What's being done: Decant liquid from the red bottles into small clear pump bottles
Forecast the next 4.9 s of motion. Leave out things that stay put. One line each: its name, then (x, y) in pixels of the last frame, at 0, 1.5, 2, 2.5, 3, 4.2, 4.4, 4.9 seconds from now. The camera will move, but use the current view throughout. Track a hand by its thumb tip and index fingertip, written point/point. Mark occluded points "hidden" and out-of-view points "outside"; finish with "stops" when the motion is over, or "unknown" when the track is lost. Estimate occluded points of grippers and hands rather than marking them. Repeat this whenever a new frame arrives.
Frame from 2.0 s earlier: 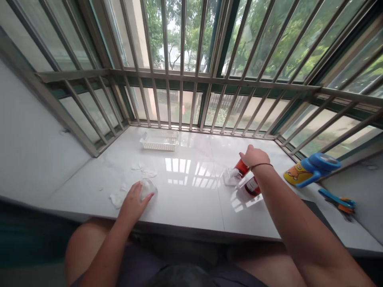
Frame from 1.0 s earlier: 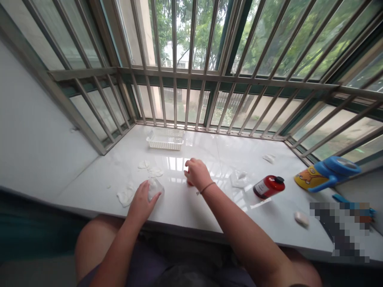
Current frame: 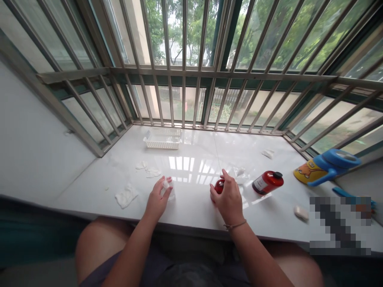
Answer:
small clear square bottle: (169, 190) (178, 190) stops
white pump head with tube: (166, 184) (177, 183) (175, 184) (176, 185) (175, 184) (158, 169) (164, 172) (168, 174)
left hand: (171, 186)/(171, 180) (181, 186)/(180, 179) (184, 189)/(176, 180) (184, 189)/(177, 183) (184, 188)/(173, 181) (162, 174)/(162, 169) (167, 175)/(167, 171) (171, 177)/(172, 171)
right hand: (215, 184)/(222, 169) (215, 184)/(218, 179) stops

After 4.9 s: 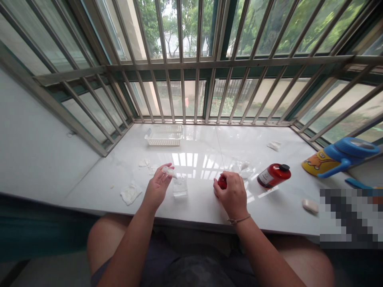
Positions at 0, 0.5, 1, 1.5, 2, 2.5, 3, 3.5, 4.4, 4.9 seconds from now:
white pump head with tube: (169, 171) (147, 163) (146, 163) (144, 162) (157, 166) (147, 166) (152, 169) stops
left hand: (172, 174)/(173, 168) (153, 164)/(154, 160) (148, 163)/(148, 159) (145, 162)/(146, 161) (161, 170)/(163, 165) (148, 166)/(149, 165) (150, 171)/(154, 165) (167, 176)/(164, 169) (224, 188)/(224, 182) (224, 188)/(225, 178)
right hand: (218, 180)/(221, 175) (217, 180)/(221, 176) (217, 180)/(221, 176) (217, 180)/(221, 176) (217, 180)/(221, 176) (218, 180)/(221, 176) (217, 180)/(220, 175) (217, 180)/(227, 170) (214, 185)/(232, 170) (214, 185)/(232, 169)

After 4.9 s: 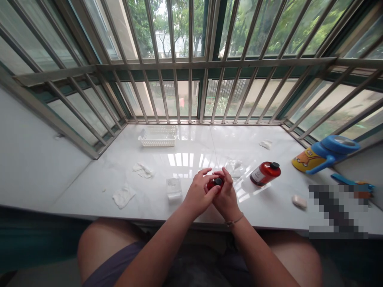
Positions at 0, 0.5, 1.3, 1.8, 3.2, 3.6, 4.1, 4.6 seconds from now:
small black bottle cap: (218, 182) (217, 180) (147, 194) (162, 188) stops
left hand: (217, 188)/(218, 178) (219, 185)/(218, 178) (151, 197)/(150, 188) (174, 194)/(170, 178) (171, 192)/(163, 180) (157, 198)/(154, 188) (160, 196)/(153, 180) (142, 185)/(142, 178)
right hand: (208, 185)/(224, 169) (209, 185)/(223, 169) (206, 185)/(212, 174) (204, 186)/(212, 174) (217, 213)/(221, 200) (219, 219)/(223, 207) (215, 223)/(217, 212) (212, 230)/(212, 219)

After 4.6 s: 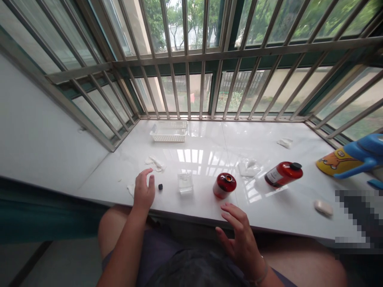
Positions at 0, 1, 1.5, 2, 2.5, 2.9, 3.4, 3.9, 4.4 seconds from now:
red bottle with white label: (224, 186) (224, 186) (224, 186) (224, 186) (224, 186) (224, 186) (207, 188) (206, 195) (200, 198)
small clear square bottle: (186, 183) (186, 183) (185, 183) (204, 196) (230, 211) (250, 202) (248, 200) (236, 198) (229, 201)
left hand: (153, 177)/(154, 171) (187, 190)/(183, 174) (188, 188)/(180, 169) (208, 211)/(197, 176) (230, 236)/(221, 185) (228, 206)/(219, 166) (209, 200)/(209, 178) (212, 208)/(207, 186) (197, 209)/(203, 184)
right hand: (222, 227)/(223, 216) (216, 230)/(214, 220) (218, 232)/(214, 221) (216, 218)/(228, 194) (218, 223)/(231, 195) (239, 210)/(255, 189) (240, 207)/(254, 190) (229, 207)/(243, 188) (222, 209)/(231, 188)

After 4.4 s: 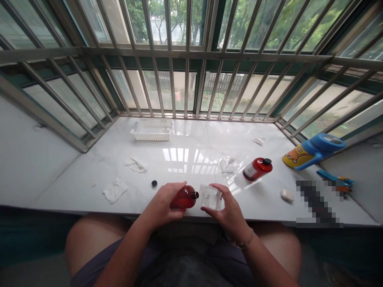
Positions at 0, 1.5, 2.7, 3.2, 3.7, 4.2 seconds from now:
red bottle with white label: (183, 198) (185, 200) (183, 198) (179, 195) (166, 187) (180, 194)
small clear square bottle: (211, 199) (211, 197) (210, 195) (208, 192) (216, 186) (211, 188)
left hand: (180, 209)/(187, 183) (190, 214)/(190, 187) (189, 212)/(188, 185) (186, 208)/(180, 182) (176, 196)/(167, 175) (188, 206)/(183, 179)
right hand: (205, 206)/(213, 186) (208, 204)/(206, 184) (211, 200)/(202, 182) (204, 201)/(207, 179) (210, 194)/(219, 173) (207, 196)/(210, 175)

